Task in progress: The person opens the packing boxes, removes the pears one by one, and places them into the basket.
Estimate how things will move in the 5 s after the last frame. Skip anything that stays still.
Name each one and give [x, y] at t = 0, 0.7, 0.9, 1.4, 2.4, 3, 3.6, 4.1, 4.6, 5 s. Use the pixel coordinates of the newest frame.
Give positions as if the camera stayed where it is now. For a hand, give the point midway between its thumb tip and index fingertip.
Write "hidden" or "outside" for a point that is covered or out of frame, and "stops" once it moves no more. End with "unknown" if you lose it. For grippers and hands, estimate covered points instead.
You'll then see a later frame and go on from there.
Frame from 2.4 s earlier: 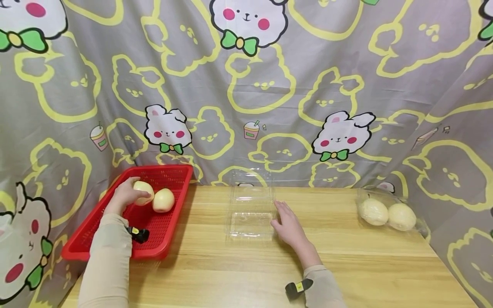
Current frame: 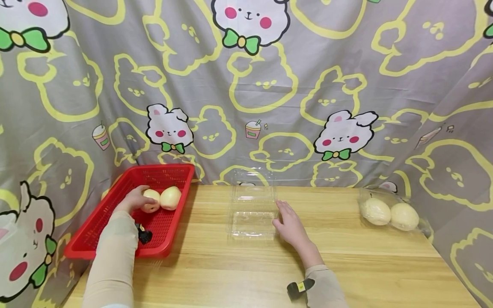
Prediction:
left hand: [150, 195] [146, 192] [145, 191] [142, 187] [140, 186] [137, 181] [129, 171] [133, 163] [143, 162] [154, 165]

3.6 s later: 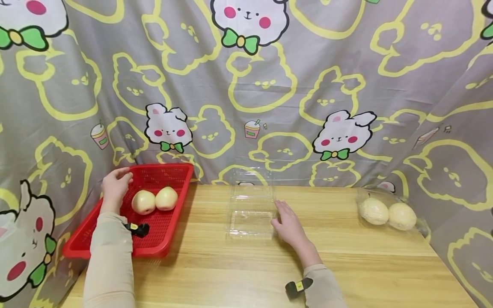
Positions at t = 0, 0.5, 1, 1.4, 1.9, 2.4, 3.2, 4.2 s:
left hand: [127, 170] [132, 163] [141, 162] [153, 164] [172, 166] [196, 166] [246, 168] [311, 183]
right hand: [275, 210] [275, 210] [275, 211] [273, 209] [279, 202] [301, 191] [354, 190] [398, 200]

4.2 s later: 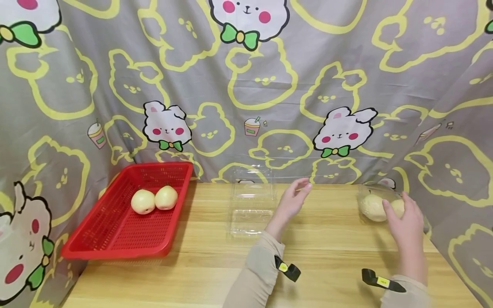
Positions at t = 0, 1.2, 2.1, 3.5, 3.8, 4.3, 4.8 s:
clear plastic clamshell box with two pears: [388, 209] [390, 209] [385, 210] [339, 209] [334, 212] [327, 214] [327, 213]
left hand: [312, 182] [365, 207] [366, 210] [318, 213] [312, 214] [304, 215] [305, 218]
right hand: [400, 197] [424, 210] [421, 210] [367, 204] [362, 205] [356, 205] [356, 205]

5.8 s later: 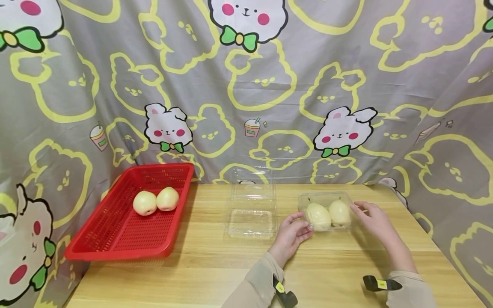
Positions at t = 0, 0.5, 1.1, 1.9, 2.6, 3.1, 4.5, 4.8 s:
right hand: [356, 205] [356, 205] [366, 205] [347, 230] [336, 232] [332, 230] stops

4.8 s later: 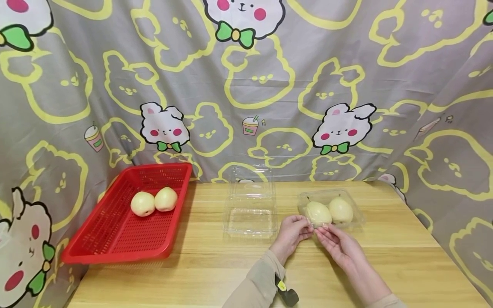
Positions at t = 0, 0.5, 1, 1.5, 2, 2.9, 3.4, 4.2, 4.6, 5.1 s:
left hand: [311, 224] [310, 225] [312, 226] [313, 228] [314, 226] [310, 222] [308, 222] [309, 222] [305, 217] [305, 212]
right hand: [330, 227] [328, 227] [332, 220] [333, 218] [332, 218] [332, 217] [344, 213] [361, 208] [360, 205] [360, 192]

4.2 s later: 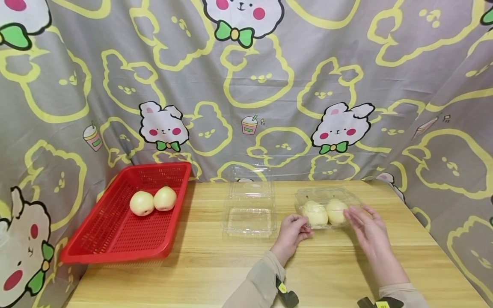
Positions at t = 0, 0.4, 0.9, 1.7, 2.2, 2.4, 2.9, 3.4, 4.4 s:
left hand: [308, 221] [304, 216] [304, 211] stops
right hand: [359, 207] [359, 204] [358, 191] [349, 187] [349, 184] [348, 180] [346, 171] [342, 162] [345, 161]

